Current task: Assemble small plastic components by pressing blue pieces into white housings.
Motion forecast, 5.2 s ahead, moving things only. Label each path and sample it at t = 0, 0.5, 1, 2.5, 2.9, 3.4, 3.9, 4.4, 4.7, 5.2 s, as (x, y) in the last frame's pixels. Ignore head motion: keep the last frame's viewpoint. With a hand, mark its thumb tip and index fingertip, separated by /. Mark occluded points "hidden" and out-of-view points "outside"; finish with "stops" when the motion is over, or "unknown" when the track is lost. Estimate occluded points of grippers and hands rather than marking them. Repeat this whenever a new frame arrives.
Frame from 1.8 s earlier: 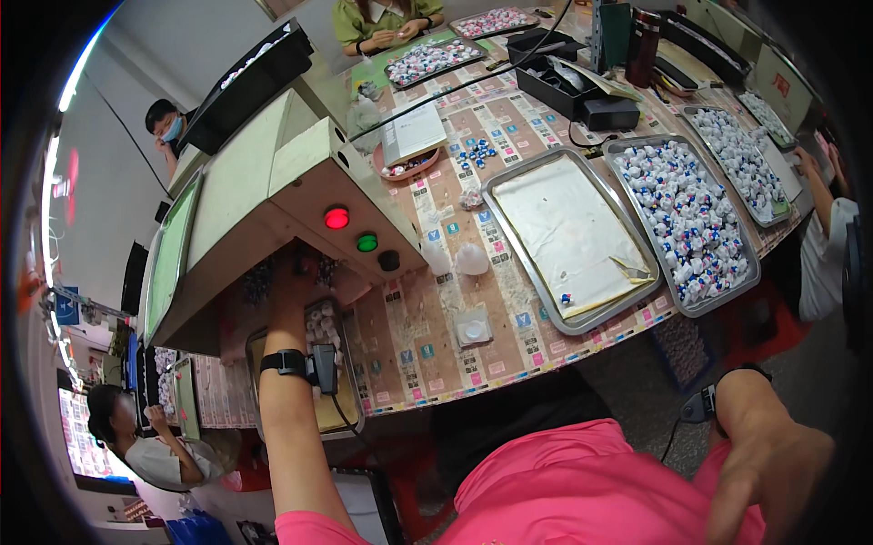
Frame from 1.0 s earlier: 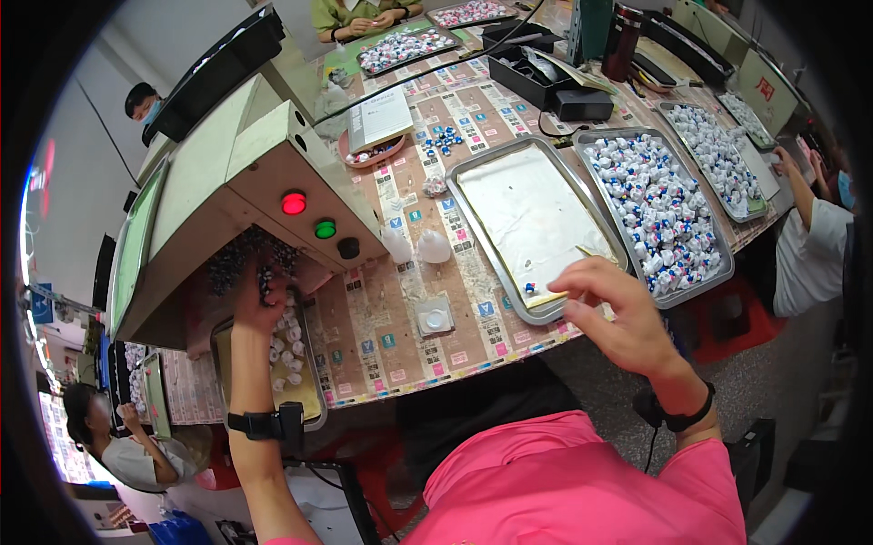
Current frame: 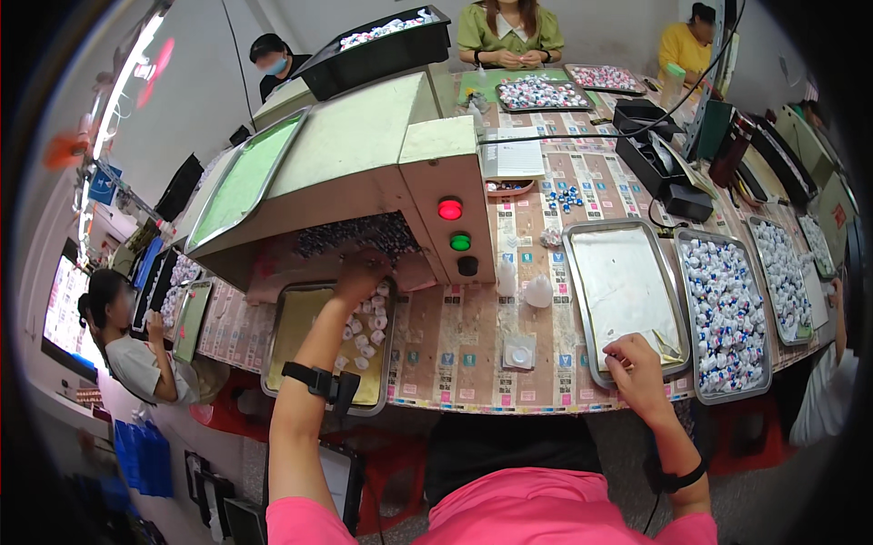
small blue plastic piece: hidden hidden hidden (572, 386) (548, 373) (545, 367) (561, 351) (544, 399) (544, 394) hidden
handful of blue plastic pieces: hidden hidden hidden (419, 375) (465, 420) (474, 424) (470, 422) (501, 436) (517, 427) (625, 359)
left hand: (389, 267)/(388, 263) (408, 262)/(411, 256) (398, 245)/(399, 233) (418, 346)/(437, 335) (465, 396)/(483, 387) (481, 404)/(500, 390) (477, 399)/(492, 388) (519, 408)/(530, 392) (530, 392)/(546, 381) (640, 346)/(646, 339)
right hand: (614, 359)/(613, 352) (614, 371)/(613, 362) (612, 375)/(612, 366) (580, 391)/(579, 379) (555, 378)/(550, 367) (553, 372)/(550, 361) (566, 359)/(564, 346) (531, 405)/(534, 398) (554, 390)/(551, 382) (639, 340)/(623, 336)

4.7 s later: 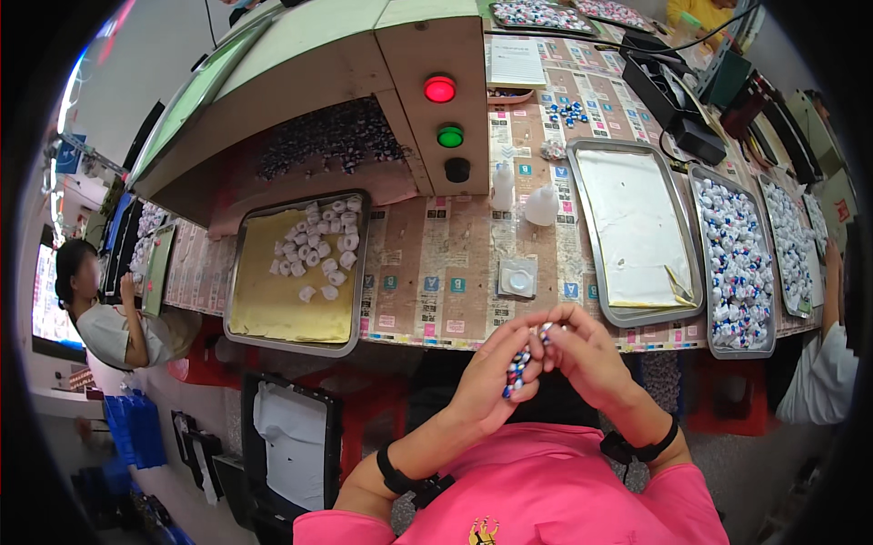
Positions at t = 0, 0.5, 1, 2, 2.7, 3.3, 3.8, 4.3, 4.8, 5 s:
handful of blue plastic pieces: (516, 373) (634, 293) (641, 265) (632, 278) stops
left hand: (530, 329)/(548, 315) (656, 282)/(663, 274) (637, 239)/(650, 241) (312, 225)/(306, 210) (300, 154)/(281, 130) (304, 163)/(286, 142) (317, 158)/(301, 138) (321, 154)/(306, 133) (323, 153)/(319, 138) (345, 176)/(350, 172)
right hand: (557, 327)/(553, 317) (650, 275)/(633, 268) (651, 242)/(636, 233) (653, 299)/(645, 291) (651, 330)/(645, 320) (640, 321)/(634, 312) (650, 337)/(642, 327) (648, 344)/(640, 333) (652, 359)/(646, 354) (639, 365)/(630, 360)

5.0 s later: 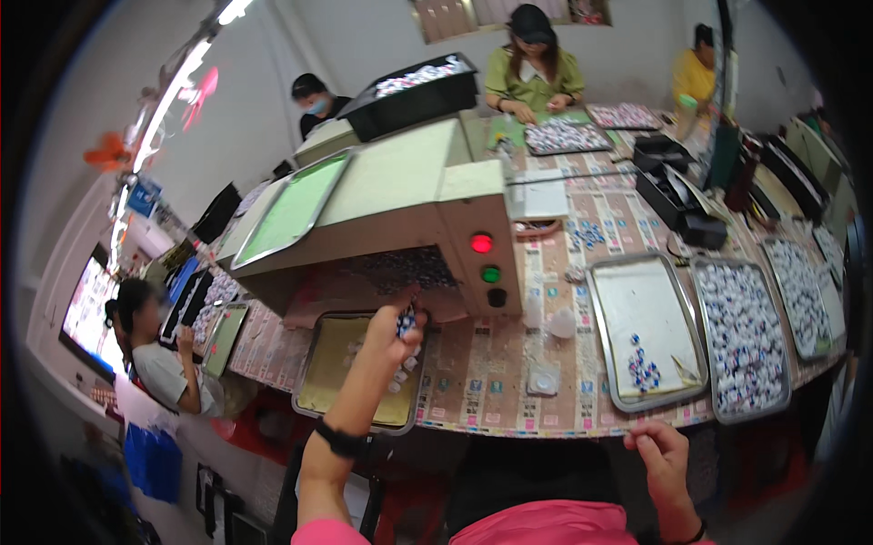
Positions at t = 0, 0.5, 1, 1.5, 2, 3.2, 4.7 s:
handful of blue plastic pieces: (405, 320) (614, 357) hidden hidden hidden hidden hidden
handful of white housings: hidden hidden hidden hidden hidden (396, 400) (499, 465)
left hand: (408, 298)/(412, 294) (636, 358)/(642, 347) (646, 349)/(647, 345) (543, 379)/(553, 372) (373, 379)/(343, 350) (402, 410)/(393, 384) (510, 449)/(530, 442)
right hand: (640, 437)/(632, 434) (653, 449)/(644, 443) (672, 436)/(664, 430) (654, 384)/(657, 361) (665, 393)/(663, 375) (623, 412)/(619, 401) (640, 362)/(638, 348)

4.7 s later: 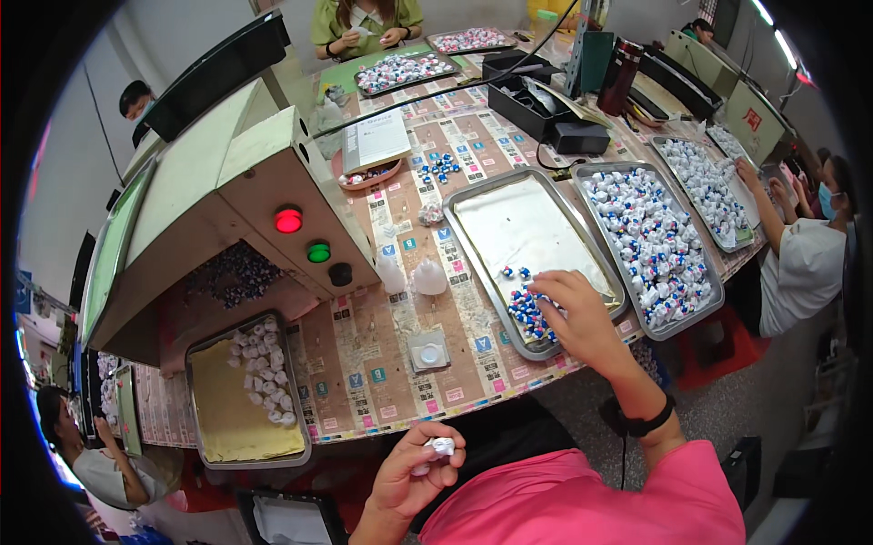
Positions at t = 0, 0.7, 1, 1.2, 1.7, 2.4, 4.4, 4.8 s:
translucent glue squeeze bottle: (430, 277) (430, 277) (434, 275) (465, 307) (461, 338) (448, 349) (432, 270) (432, 270)
handful of white housings: (421, 467) (420, 476) (415, 488) (410, 488) (417, 482) (418, 484) (430, 480) (435, 474)
white plastic housing: (442, 446) (437, 452) (431, 465) (426, 466) (433, 460) (434, 461) (448, 454) (453, 445)
left hand: (426, 447)/(446, 430) (426, 451)/(440, 438) (420, 463)/(435, 452) (415, 463)/(429, 451) (422, 457)/(435, 445) (423, 459)/(436, 449) (438, 454)/(452, 439) (441, 446)/(459, 430)
right hand: (546, 302)/(540, 287) (450, 289)/(449, 256) (442, 292)/(442, 265) (473, 320)/(464, 285) (488, 334)/(469, 320) (479, 339)/(459, 332) (549, 299)/(542, 292) (517, 274)/(513, 266)

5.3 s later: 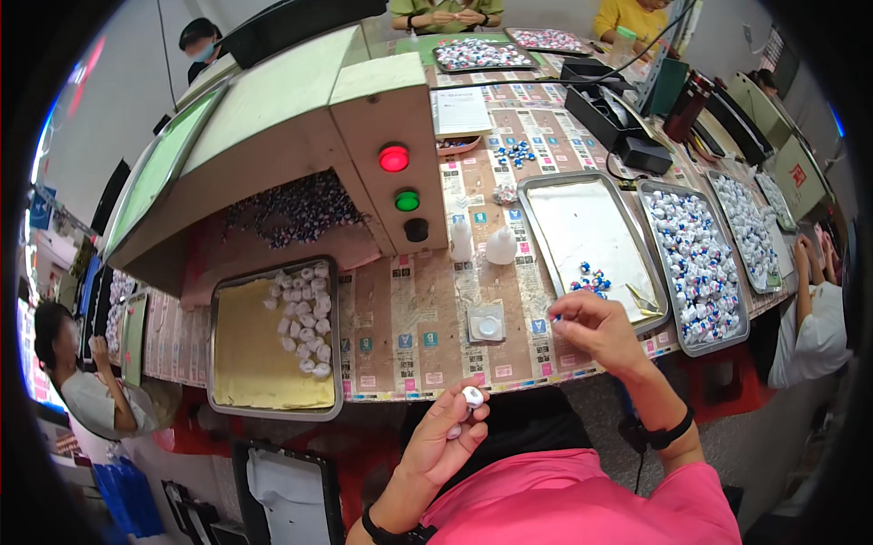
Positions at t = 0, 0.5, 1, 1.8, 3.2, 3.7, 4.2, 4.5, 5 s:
handful of white housings: (454, 431) (449, 427) (442, 405) (440, 402) (453, 405) (460, 417) (456, 419) (461, 429) (489, 420)
white plastic housing: (472, 396) (467, 392) (463, 392) (461, 390) (477, 394) (487, 406) (496, 407) (497, 418) (613, 344)
small blue plastic piece: (557, 319) (513, 326) (490, 328) (495, 327) (483, 394) (498, 404) (509, 410) (511, 422) (627, 349)
left hand: (458, 398)/(475, 381) (451, 393)/(468, 376) (452, 396)/(464, 379) (451, 396)/(462, 378) (467, 398)/(476, 380) (487, 413)/(487, 394) (499, 420)/(498, 395) (498, 433)/(496, 409) (500, 411)/(511, 396)
right hand: (560, 325)/(556, 310) (523, 333)/(518, 318) (505, 327)/(499, 320) (515, 326)/(507, 320) (499, 399)/(495, 385) (515, 407)/(504, 400) (523, 419)/(519, 402) (527, 430)/(524, 416) (631, 358)/(634, 346)

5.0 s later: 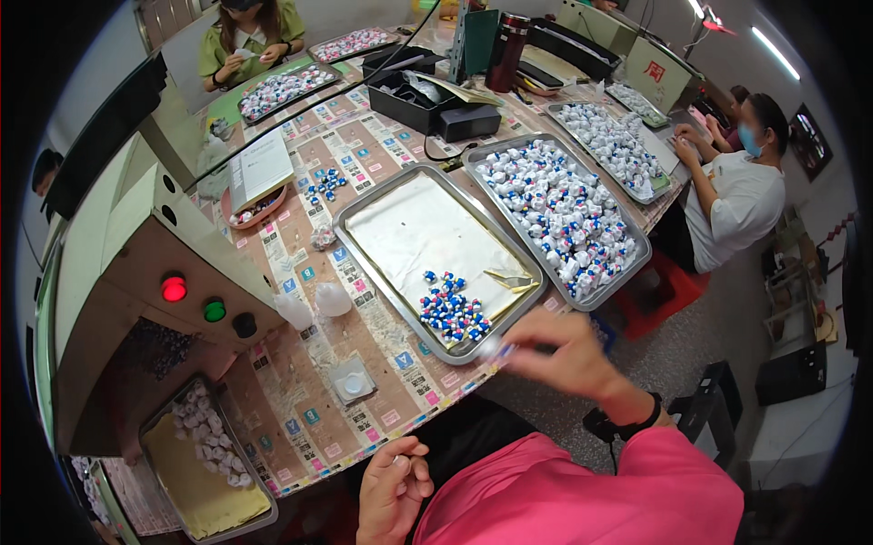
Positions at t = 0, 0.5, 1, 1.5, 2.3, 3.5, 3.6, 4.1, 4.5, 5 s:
handful of white housings: (401, 471) (405, 488) (399, 497) hidden hidden hidden hidden hidden (364, 484) (365, 489)
white plastic housing: (490, 350) (590, 254) hidden hidden hidden hidden hidden hidden hidden hidden
white plastic housing: hidden (409, 477) (405, 472) (404, 466) (371, 452) (376, 446) (375, 446) (378, 450) (378, 454) (382, 456)
small blue plastic piece: hidden hidden hidden hidden (392, 379) (376, 398) (377, 406) (380, 443) (389, 452) (394, 460)
left hand: (406, 459)/(412, 439) (397, 466)/(408, 463) (397, 465)/(411, 453) (396, 470)/(406, 450) (368, 463)/(365, 433) (368, 457)/(369, 430) (368, 458)/(369, 431) (373, 459)/(372, 436) (383, 463)/(373, 438) (391, 465)/(377, 446)
right hand: (516, 356)/(515, 342) (592, 260)/(590, 247) (470, 298)/(461, 290) (454, 303)/(449, 297) (402, 382)/(390, 369) (389, 397)/(379, 388) (389, 405)/(378, 396) (395, 442)/(376, 432) (400, 450)/(381, 442) (408, 454)/(391, 452)

